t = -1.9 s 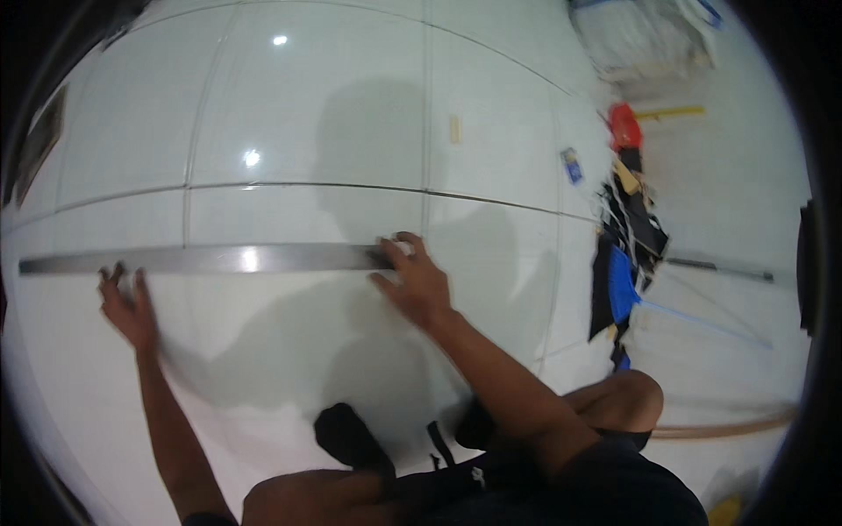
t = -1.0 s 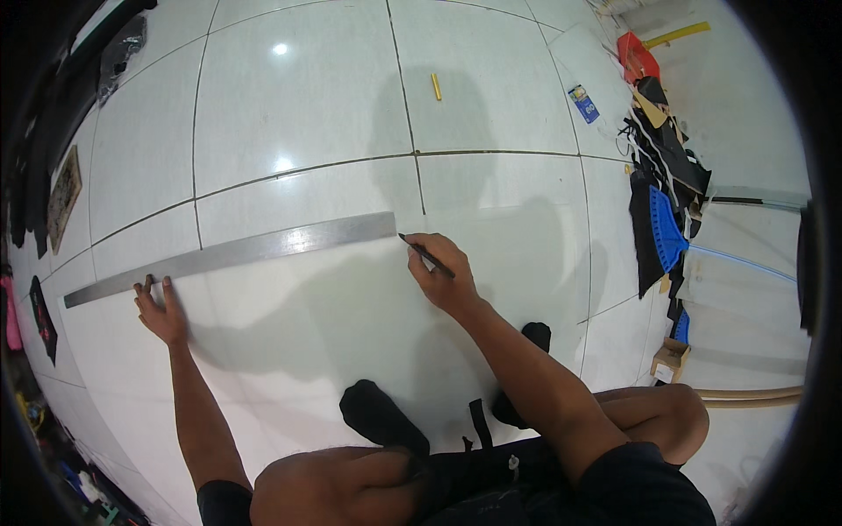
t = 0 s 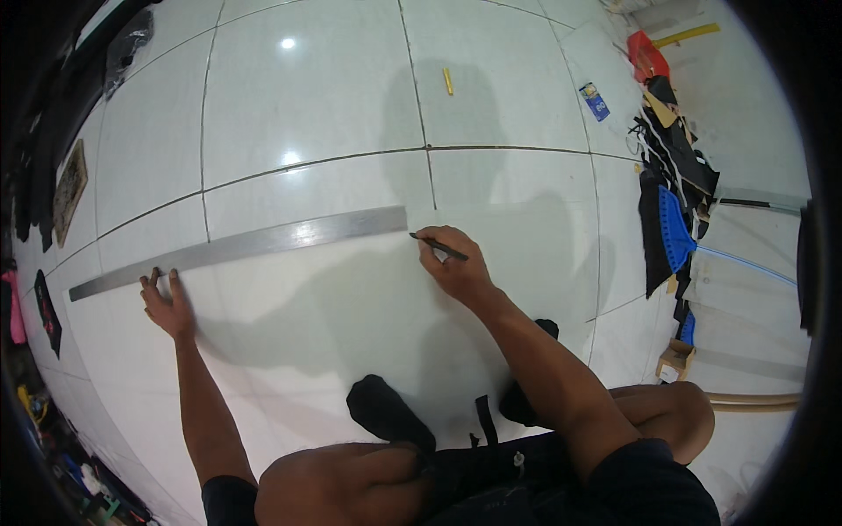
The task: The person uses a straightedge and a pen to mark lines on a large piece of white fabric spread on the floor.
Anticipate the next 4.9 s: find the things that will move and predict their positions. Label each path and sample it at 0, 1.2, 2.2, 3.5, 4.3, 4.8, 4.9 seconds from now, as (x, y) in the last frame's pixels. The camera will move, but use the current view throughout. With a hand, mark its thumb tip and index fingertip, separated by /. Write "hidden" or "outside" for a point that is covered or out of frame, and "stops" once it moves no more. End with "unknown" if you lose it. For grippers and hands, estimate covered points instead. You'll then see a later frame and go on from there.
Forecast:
long metal straightedge: (243, 245) (208, 255) (184, 254) (186, 251) (325, 230) (395, 221) (405, 219)
black pen: (439, 246) (401, 214) (399, 193) (401, 196) (548, 201) (561, 200) (581, 188)
left hand: (171, 274)/(153, 270) (178, 272)/(158, 270) (172, 273)/(162, 263) (174, 275)/(162, 260) (162, 277)/(147, 270) (294, 255)/(286, 222) (291, 252)/(283, 221)
right hand: (420, 248)/(419, 235) (398, 231)/(396, 208) (399, 226)/(402, 196) (402, 226)/(403, 193) (565, 223)/(560, 197) (563, 217)/(565, 197) (575, 201)/(581, 187)

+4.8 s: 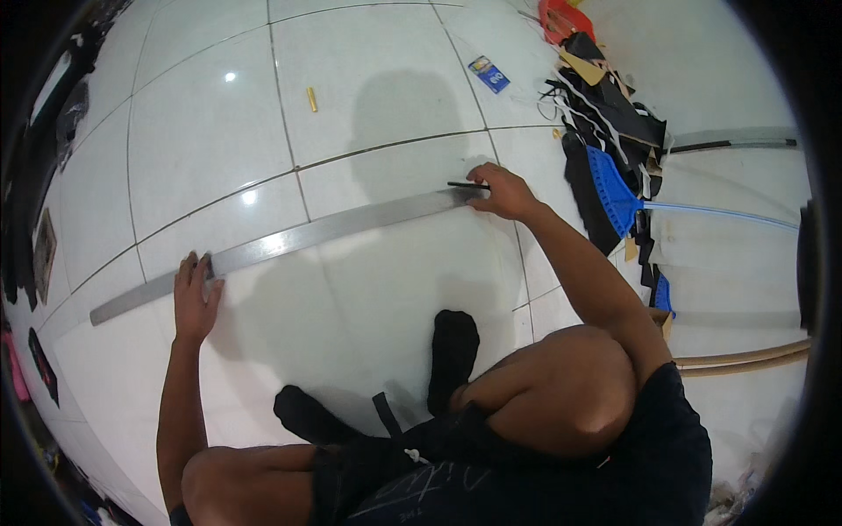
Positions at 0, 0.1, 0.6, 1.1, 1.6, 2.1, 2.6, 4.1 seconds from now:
black pen: (468, 185) (491, 168) (492, 193) (493, 185) (481, 184) (476, 192) (486, 188) (510, 196)
right hand: (474, 203)/(474, 181) (486, 183)/(493, 168) (482, 203)/(492, 196) (482, 199)/(494, 197) (475, 197)/(479, 184) (473, 202)/(474, 182) (478, 201)/(481, 183) (502, 200)/(506, 203)

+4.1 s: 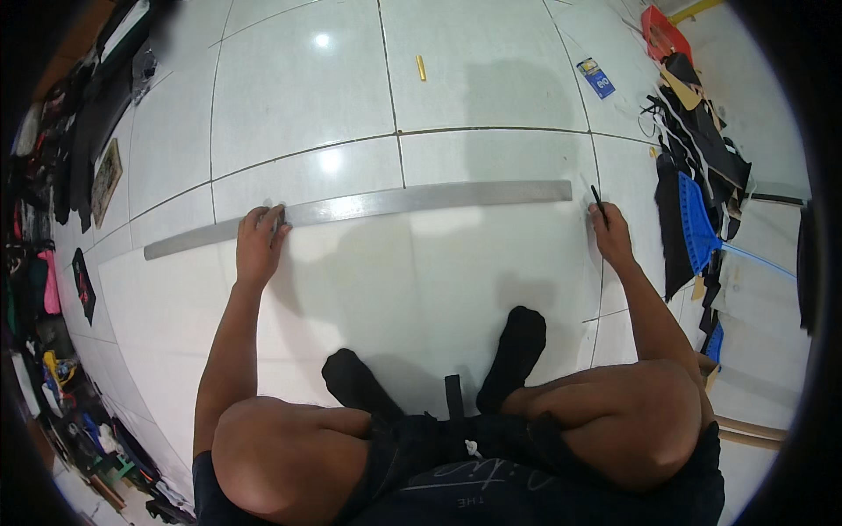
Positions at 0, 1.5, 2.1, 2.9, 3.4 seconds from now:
long metal straightedge: (360, 205) (383, 204) (383, 203) (380, 204) (380, 240)
black pen: (600, 205) (589, 214) (590, 214) (591, 216) (646, 232)
left hand: (287, 227)/(281, 206) (274, 231)/(270, 209) (273, 230)/(269, 209) (275, 231)/(269, 209) (264, 256)/(262, 250)
right hand: (592, 208)/(594, 212) (582, 209)/(580, 202) (580, 209)/(579, 203) (581, 210)/(578, 207) (637, 217)/(633, 211)

